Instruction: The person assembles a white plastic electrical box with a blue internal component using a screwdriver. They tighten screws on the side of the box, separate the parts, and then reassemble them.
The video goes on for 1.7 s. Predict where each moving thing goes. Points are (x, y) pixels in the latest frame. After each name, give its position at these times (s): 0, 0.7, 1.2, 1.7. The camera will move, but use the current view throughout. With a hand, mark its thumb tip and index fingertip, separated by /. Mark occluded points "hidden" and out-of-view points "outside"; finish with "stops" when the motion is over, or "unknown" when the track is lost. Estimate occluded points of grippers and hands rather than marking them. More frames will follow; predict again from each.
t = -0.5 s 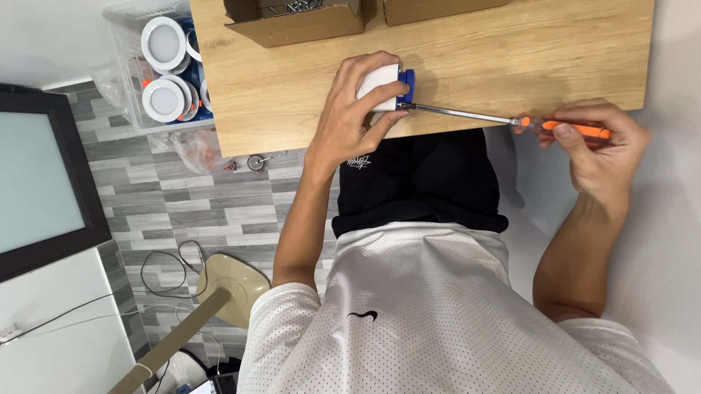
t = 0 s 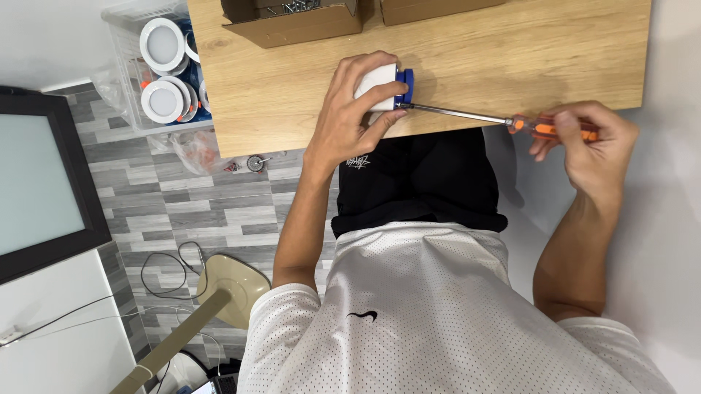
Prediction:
right hand: (557, 109)/(548, 120) (545, 128)/(565, 119) (544, 132)/(565, 120) (557, 131)/(570, 121)

